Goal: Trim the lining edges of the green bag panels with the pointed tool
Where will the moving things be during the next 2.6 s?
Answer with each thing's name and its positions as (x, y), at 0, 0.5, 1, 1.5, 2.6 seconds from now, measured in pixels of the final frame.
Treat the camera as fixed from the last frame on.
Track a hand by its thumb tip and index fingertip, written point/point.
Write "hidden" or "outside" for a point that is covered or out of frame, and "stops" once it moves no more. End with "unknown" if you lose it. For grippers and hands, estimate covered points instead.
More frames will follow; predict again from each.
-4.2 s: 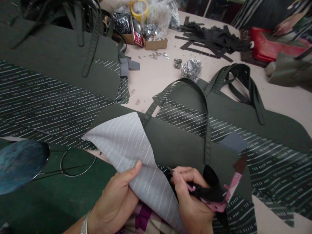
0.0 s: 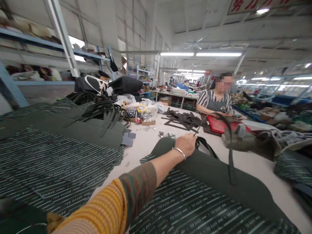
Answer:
green bag panel with striped lining: (200, 192) outside outside outside outside
left hand: (197, 144)/(193, 139) (164, 172)/(161, 166) unknown

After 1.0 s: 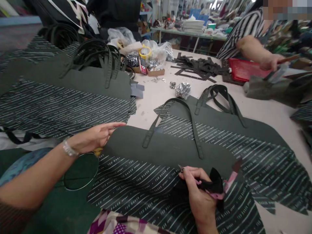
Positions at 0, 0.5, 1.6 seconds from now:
green bag panel with striped lining: (168, 172) (169, 165) (173, 157)

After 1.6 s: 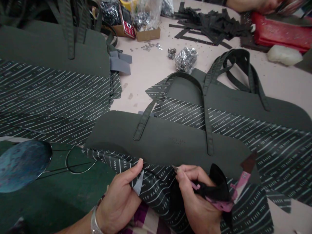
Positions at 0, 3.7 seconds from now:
green bag panel with striped lining: (171, 166) (12, 40)
green bag panel with striped lining: (241, 130) (186, 142)
left hand: (145, 159)/(156, 158) (214, 77)/(201, 74)

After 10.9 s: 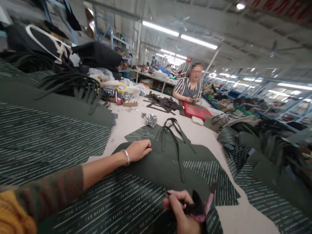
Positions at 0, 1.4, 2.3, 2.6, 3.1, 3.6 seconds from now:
pointed tool with pink and black wrapping: (194, 209) (182, 204) (184, 207) (183, 208) (180, 208) (184, 208)
green bag panel with striped lining: (146, 185) (165, 185) (161, 179) stops
left hand: (152, 151)/(150, 149) (139, 187)/(142, 185) (140, 188)/(144, 190) (140, 189)/(144, 190) (143, 191)/(145, 195) (141, 190)/(145, 192)
right hand: (170, 193)/(168, 198) (164, 192)/(163, 198) (165, 195)/(163, 203) (165, 197)/(163, 204) (162, 196)/(161, 201) (167, 197)/(165, 206)

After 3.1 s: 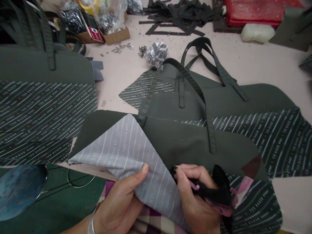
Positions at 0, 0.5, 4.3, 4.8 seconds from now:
pointed tool with pink and black wrapping: (214, 194) (222, 197) hidden hidden
green bag panel with striped lining: (173, 166) (175, 166) (32, 93) (32, 93)
green bag panel with striped lining: (229, 118) (229, 118) (206, 128) (173, 138)
left hand: (152, 166)/(157, 167) (149, 164)/(157, 162) (185, 114)/(186, 106) (58, 116)/(62, 84)
right hand: (181, 171)/(180, 178) (190, 173)/(187, 185) unknown

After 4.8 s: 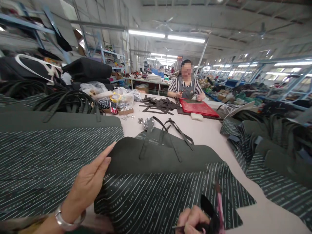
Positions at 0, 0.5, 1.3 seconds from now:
pointed tool with pink and black wrapping: hidden (186, 209) (178, 206)
green bag panel with striped lining: (161, 182) (147, 207) (151, 195)

